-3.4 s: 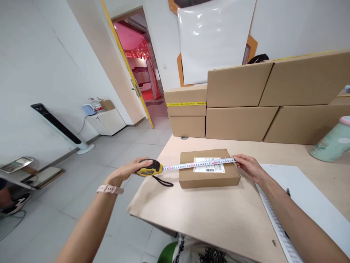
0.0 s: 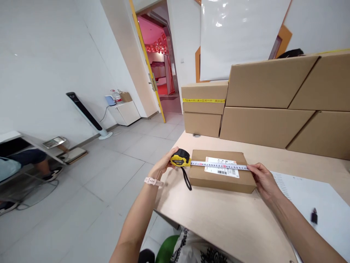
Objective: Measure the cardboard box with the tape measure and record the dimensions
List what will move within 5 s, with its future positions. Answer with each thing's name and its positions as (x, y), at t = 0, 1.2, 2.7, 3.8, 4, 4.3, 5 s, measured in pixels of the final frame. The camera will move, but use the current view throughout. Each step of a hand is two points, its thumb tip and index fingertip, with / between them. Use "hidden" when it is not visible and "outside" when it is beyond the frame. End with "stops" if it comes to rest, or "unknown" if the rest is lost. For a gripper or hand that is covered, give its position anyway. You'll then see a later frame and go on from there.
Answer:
yellow and black tape measure: (180, 159) (232, 251) (232, 225) (210, 223) (175, 220) (182, 213) (187, 204)
small flat cardboard box with shipping label: (221, 170) (221, 170) (221, 170) (221, 170) (221, 170) (221, 170) (231, 160)
left hand: (180, 151)/(181, 152) outside/(238, 234) (236, 225)/(233, 199) (207, 247)/(211, 195) (170, 227)/(179, 190) (175, 219)/(180, 187) (174, 200)/(196, 173)
right hand: (247, 165)/(252, 169) (227, 149)/(229, 149) (219, 158)/(219, 158) (231, 147)/(226, 144) (262, 171)/(256, 166) (259, 207)/(258, 187) (251, 170)/(254, 161)

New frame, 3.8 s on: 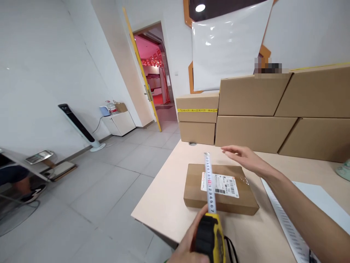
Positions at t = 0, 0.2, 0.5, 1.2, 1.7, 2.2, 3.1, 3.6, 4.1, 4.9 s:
yellow and black tape measure: (210, 237) (173, 238) (181, 228) (185, 218) (197, 197) (194, 194) (194, 193) (201, 183) (208, 170) (208, 170)
small flat cardboard box with shipping label: (220, 188) (220, 188) (220, 188) (226, 168) stops
left hand: outside/(210, 206) (168, 247)/(177, 204) (173, 237)/(178, 200) (171, 215)/(193, 184) (192, 186)/(210, 185) (191, 180)/(209, 187) (192, 178)/(208, 188) (200, 169)/(214, 181) (206, 156)/(219, 166) (207, 157)/(219, 167)
right hand: (226, 155)/(221, 152) (258, 177)/(251, 173) (259, 216)/(256, 194) (247, 177)/(249, 168) (247, 179)/(250, 151) (235, 144)/(229, 151) (233, 145)/(235, 155) stops

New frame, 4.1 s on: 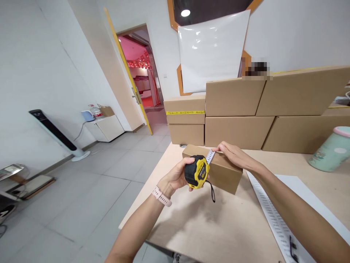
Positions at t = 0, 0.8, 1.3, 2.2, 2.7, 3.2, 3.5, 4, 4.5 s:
yellow and black tape measure: (197, 172) (197, 172) (185, 219) (190, 213) (187, 208) stops
small flat cardboard box with shipping label: (214, 168) (214, 168) (214, 168) (214, 168) (208, 163) (205, 164) stops
black and clear pen: (292, 244) (292, 244) (292, 244) (292, 244) (292, 244) (292, 244) (292, 244) outside outside
left hand: (194, 159)/(207, 167) (194, 159)/(207, 168) (180, 256)/(202, 193) (188, 235)/(200, 194) (193, 181)/(189, 158) (207, 201)/(200, 175) outside/(284, 253) outside outside/(308, 254)
right hand: (220, 144)/(222, 154) (220, 145)/(221, 154) (231, 183)/(230, 179) (242, 195)/(249, 178) (234, 171)/(234, 155) (249, 174)/(244, 174) (279, 209)/(289, 215) (327, 223)/(330, 221) (291, 212)/(294, 217)

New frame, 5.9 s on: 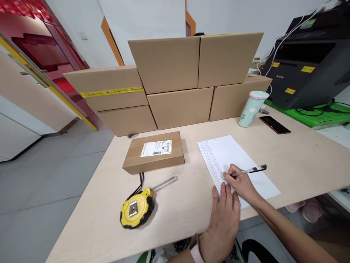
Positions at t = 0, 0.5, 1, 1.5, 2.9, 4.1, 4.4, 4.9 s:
yellow and black tape measure: (137, 209) (137, 209) (137, 209) (137, 209) (137, 209) (140, 213) (133, 230) outside
black and clear pen: (248, 171) (248, 170) (249, 170) (248, 170) (250, 170) (234, 203) stops
left hand: (236, 212)/(234, 193) (236, 214)/(235, 193) (236, 214)/(235, 194) (236, 213)/(234, 193) (237, 213)/(235, 194) (146, 230)/(135, 195) (139, 247)/(133, 206) outside/(18, 217)
right hand: (225, 173)/(233, 178) (225, 172)/(234, 178) (226, 172)/(234, 177) (227, 173)/(234, 177) (228, 172)/(235, 176) (201, 178)/(196, 172) (167, 193)/(162, 194) (94, 223)/(90, 207)

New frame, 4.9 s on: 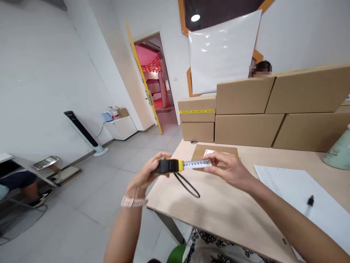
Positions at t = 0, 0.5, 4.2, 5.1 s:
yellow and black tape measure: (170, 166) (185, 145) (185, 148) (205, 207)
left hand: (160, 161)/(170, 157) (180, 140)/(184, 141) unknown
right hand: (205, 169)/(201, 163) (211, 140)/(210, 141) (237, 156)/(239, 155) (230, 141)/(229, 140)

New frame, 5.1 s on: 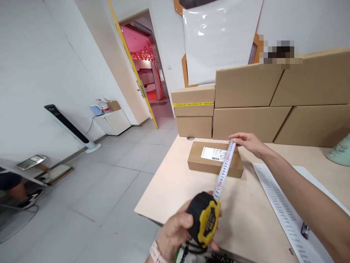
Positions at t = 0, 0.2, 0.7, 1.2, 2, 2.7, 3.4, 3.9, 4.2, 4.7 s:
yellow and black tape measure: (204, 218) (218, 210) (218, 209) (208, 199) (203, 190) (204, 190) (195, 194) (180, 176) (175, 169) (180, 177)
small flat cardboard box with shipping label: (215, 159) (215, 159) (216, 161) (216, 166) (216, 167) (216, 167) (216, 167) (217, 167) (221, 161) (219, 155)
left hand: (193, 215)/(210, 191) (217, 222)/(227, 200) (215, 212)/(225, 195) (198, 181)/(217, 186) (200, 176)/(212, 178) (201, 177)/(213, 178) (190, 187)/(201, 175) (178, 171)/(186, 167) (169, 164)/(180, 156) (174, 168)/(188, 159)
right hand: (231, 138)/(230, 137) (219, 141)/(218, 141) (214, 141)/(213, 140) (217, 149)/(218, 150) (217, 149)/(217, 150) (217, 149)/(217, 150) (229, 145)/(226, 143) (243, 192)/(237, 179) (248, 180)/(249, 167) (241, 156)/(245, 143)

